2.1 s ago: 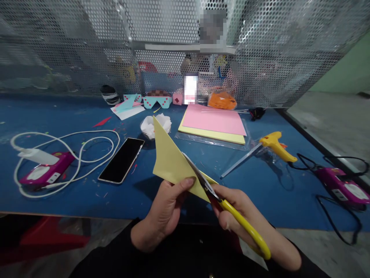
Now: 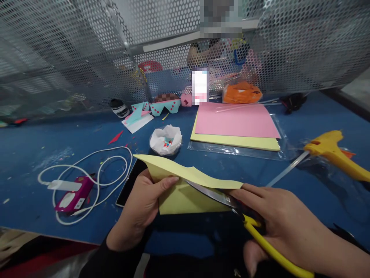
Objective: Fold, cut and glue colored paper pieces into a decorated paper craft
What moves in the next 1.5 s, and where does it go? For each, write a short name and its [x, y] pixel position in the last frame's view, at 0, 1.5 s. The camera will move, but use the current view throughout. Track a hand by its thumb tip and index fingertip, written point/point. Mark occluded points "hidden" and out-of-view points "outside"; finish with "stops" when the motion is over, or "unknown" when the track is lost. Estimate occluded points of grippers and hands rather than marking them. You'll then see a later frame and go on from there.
left hand: [181, 178]/[176, 168] [184, 182]/[183, 173]
right hand: [235, 264]/[228, 201] outside/[219, 209]

